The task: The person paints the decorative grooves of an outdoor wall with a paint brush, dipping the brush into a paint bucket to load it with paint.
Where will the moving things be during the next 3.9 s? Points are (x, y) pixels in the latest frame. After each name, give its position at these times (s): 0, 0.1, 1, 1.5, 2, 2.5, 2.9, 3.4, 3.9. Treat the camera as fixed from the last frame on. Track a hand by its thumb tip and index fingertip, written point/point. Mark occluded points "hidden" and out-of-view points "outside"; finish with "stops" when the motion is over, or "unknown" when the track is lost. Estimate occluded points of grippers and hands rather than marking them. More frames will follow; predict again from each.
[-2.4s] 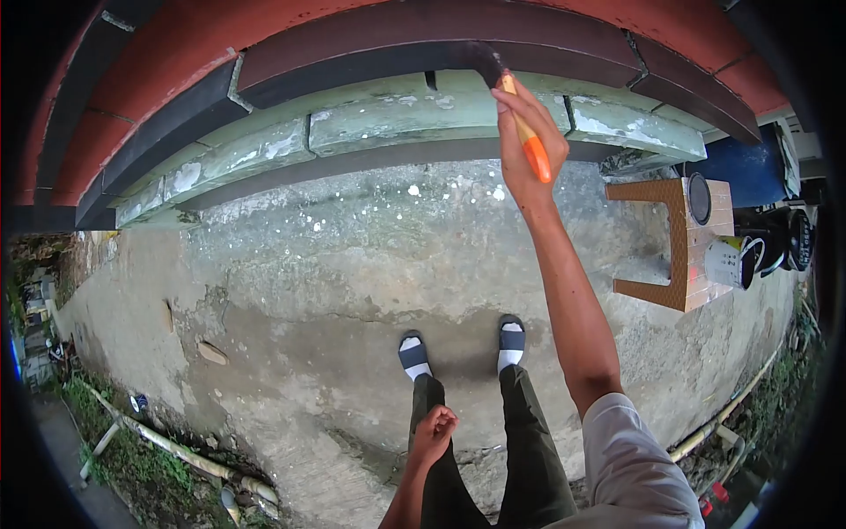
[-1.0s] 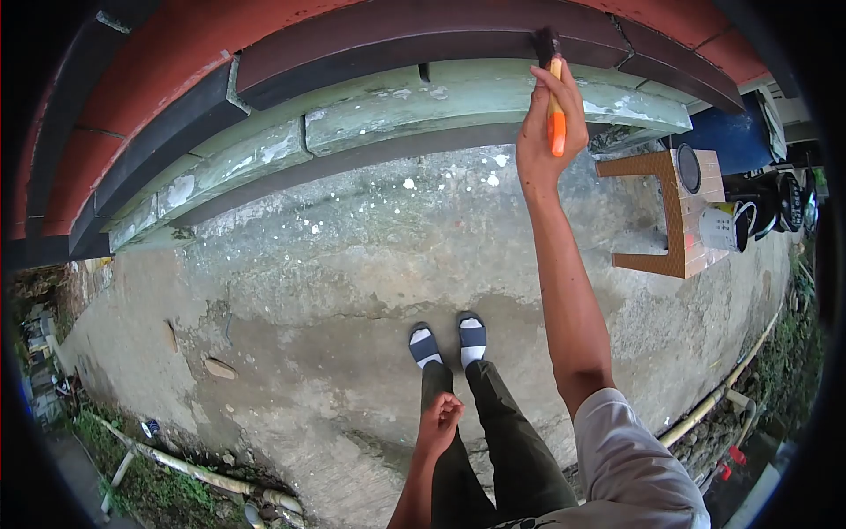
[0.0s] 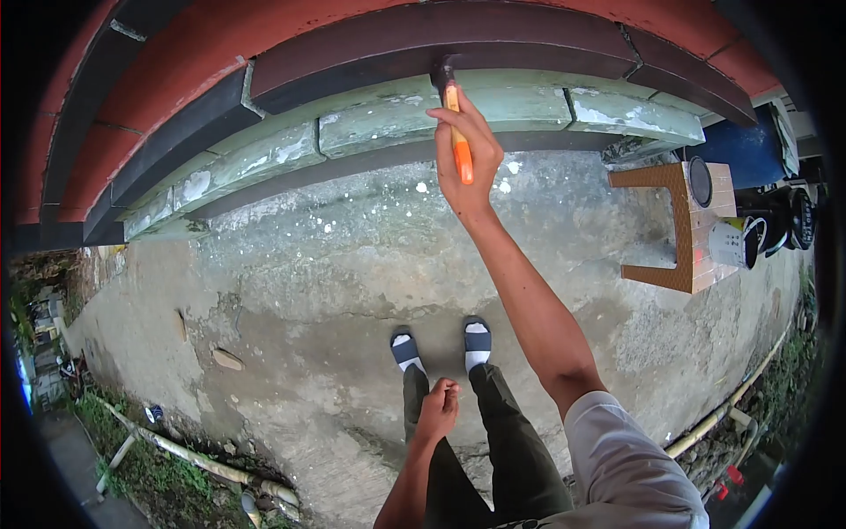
orange-handled paint brush: (455, 120) (406, 135) (386, 127) (271, 155) (240, 181) (269, 157) (305, 152) (312, 152) (353, 141)
left hand: (457, 388)/(457, 391) (446, 374)/(443, 382) (369, 415)/(372, 414) (361, 387)/(348, 397) (364, 401)/(368, 412) (356, 407)/(354, 419) (361, 426)/(366, 430) (356, 425)/(360, 428) (358, 416)/(375, 422)
right hand: (445, 122)/(434, 111) (406, 144)/(395, 136) (377, 129)/(367, 120) (268, 158)/(258, 156) (243, 183)/(232, 182) (266, 161)/(255, 158) (302, 156)/(289, 154) (306, 152)/(294, 148) (345, 138)/(333, 135)

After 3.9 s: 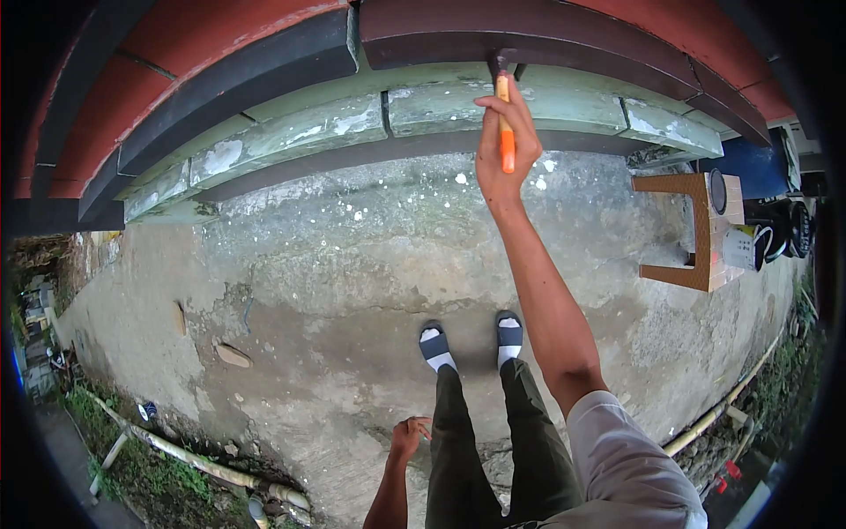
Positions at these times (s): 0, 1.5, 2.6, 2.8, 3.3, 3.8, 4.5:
orange-handled paint brush: (505, 112) (554, 96) (681, 142) (665, 130) (713, 149) (545, 111) (384, 126)
left hand: (412, 416)/(428, 422) (464, 405)/(477, 417) (496, 393)/(503, 411) (496, 394)/(502, 412) (501, 386)/(504, 404) (479, 393)/(483, 405) (421, 418)/(433, 426)
right hand: (494, 108)/(483, 101) (548, 90)/(541, 84) (676, 136)/(675, 126) (660, 123)/(659, 114) (702, 139)/(702, 132) (541, 116)/(537, 109) (377, 135)/(365, 132)

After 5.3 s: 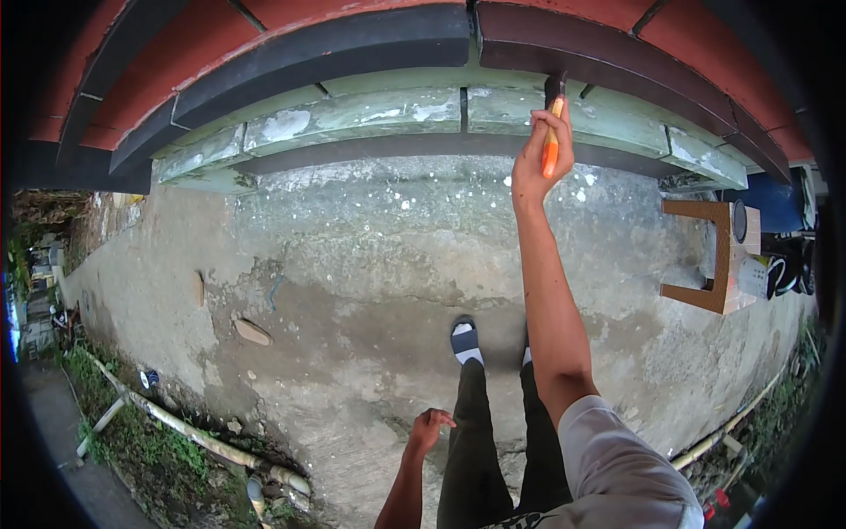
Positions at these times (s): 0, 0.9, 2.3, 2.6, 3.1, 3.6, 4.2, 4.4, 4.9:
orange-handled paint brush: (554, 124) (537, 104) (675, 139) (586, 125) (750, 183) (737, 399) (717, 519) (729, 504) (765, 470)
left hand: (437, 408)/(447, 417) (442, 404)/(454, 417) (419, 435)/(428, 446) (439, 429)/(447, 437) (451, 434)/(457, 446) (497, 396)/(491, 386) (650, 380)/(644, 383) (658, 400)/(652, 403) (709, 384)/(701, 387)
right hand: (542, 120)/(534, 113) (526, 100)/(515, 93) (670, 131)/(665, 125) (586, 134)/(584, 131) (745, 180)/(747, 174) (738, 395)/(738, 390) (720, 521)/(719, 516) (731, 505)/(729, 503) unknown

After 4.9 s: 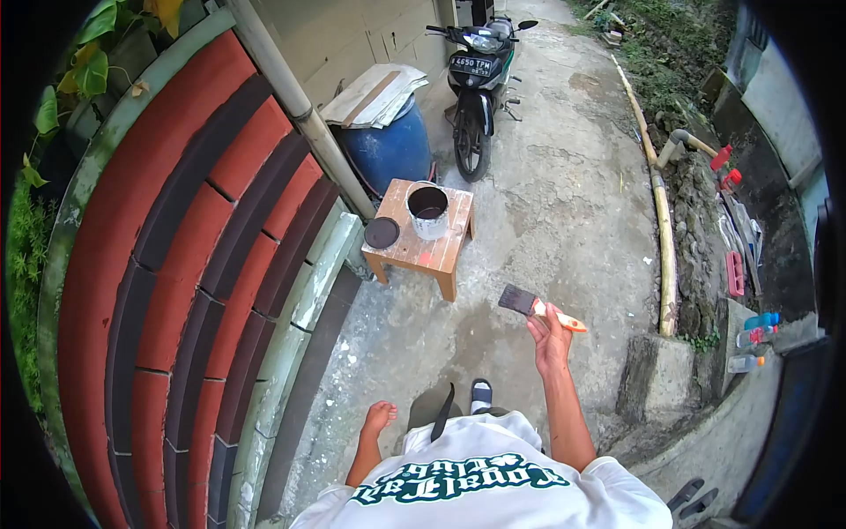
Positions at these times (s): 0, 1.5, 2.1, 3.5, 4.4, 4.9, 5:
orange-handled paint brush: (541, 309) (435, 199) (430, 191) (322, 322) (244, 489) (231, 517) (233, 525)
left hand: (390, 405)/(395, 408) (391, 336)/(397, 340) (414, 347)/(421, 349) (542, 453)/(541, 445) outside outside outside
right hand: (552, 307)/(548, 305) (427, 198)/(428, 200) (423, 190)/(424, 193) (322, 312)/(314, 314) (238, 487)/(238, 483) (226, 516)/(227, 511) (227, 524)/(228, 518)

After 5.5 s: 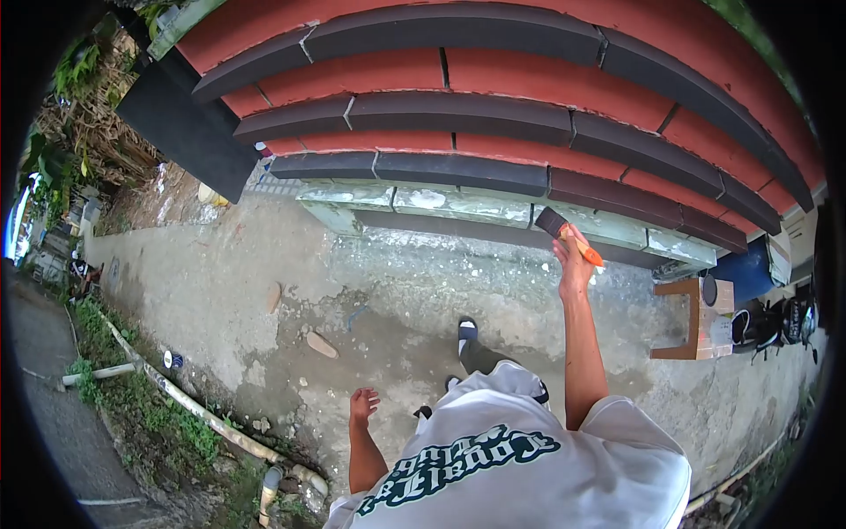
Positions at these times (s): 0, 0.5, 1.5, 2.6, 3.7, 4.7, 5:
orange-handled paint brush: (570, 235) (544, 178) (544, 170) (515, 165) (461, 157) (408, 155) (389, 154)
left hand: (366, 389)/(373, 388) (374, 389)/(378, 391) (373, 335)/(376, 339) (369, 334)/(372, 339) (347, 321)/(351, 324) (312, 327)/(317, 331) (307, 331)/(313, 334)
right hand: (572, 232)/(571, 226) (542, 176)/(543, 172) (541, 168)/(543, 163) (513, 163)/(514, 159) (457, 155)/(459, 151) (405, 154)/(407, 150) (385, 154)/(388, 150)

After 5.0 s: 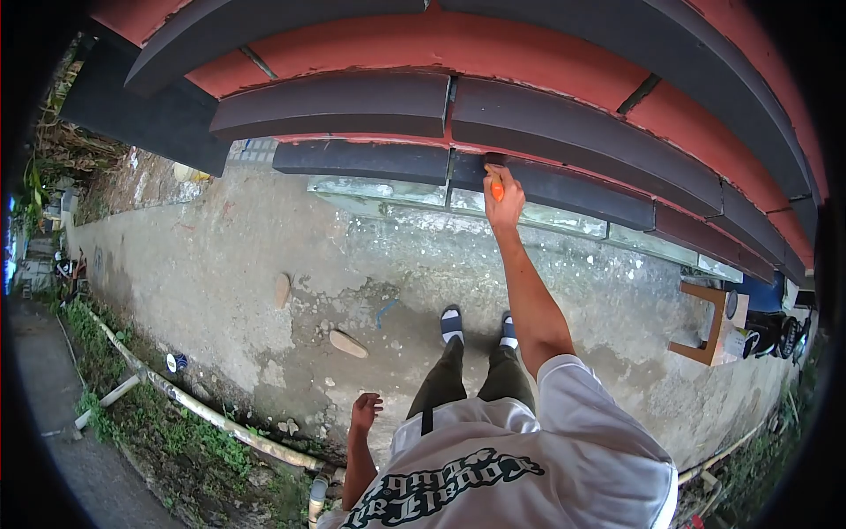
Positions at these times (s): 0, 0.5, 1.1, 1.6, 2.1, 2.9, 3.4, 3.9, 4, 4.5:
orange-handled paint brush: (496, 177) (464, 172) (467, 172) (504, 172) (566, 177) (616, 190) (604, 187) (674, 215) (658, 208) (676, 216)
left hand: (373, 396)/(378, 396) (367, 397)/(371, 396) (367, 395)/(373, 394) (373, 389)/(378, 388) (393, 392)/(399, 391) (437, 374)/(441, 372) (461, 366)/(463, 363) stops
right hand: (490, 177)/(493, 169) (458, 173)/(461, 164) (462, 176)/(463, 168) (498, 171)/(499, 164) (561, 174)/(564, 171) (609, 187)/(610, 186) (602, 188)/(605, 187) (671, 214)/(675, 209) (657, 207)/(662, 200) (674, 209)/(675, 214)

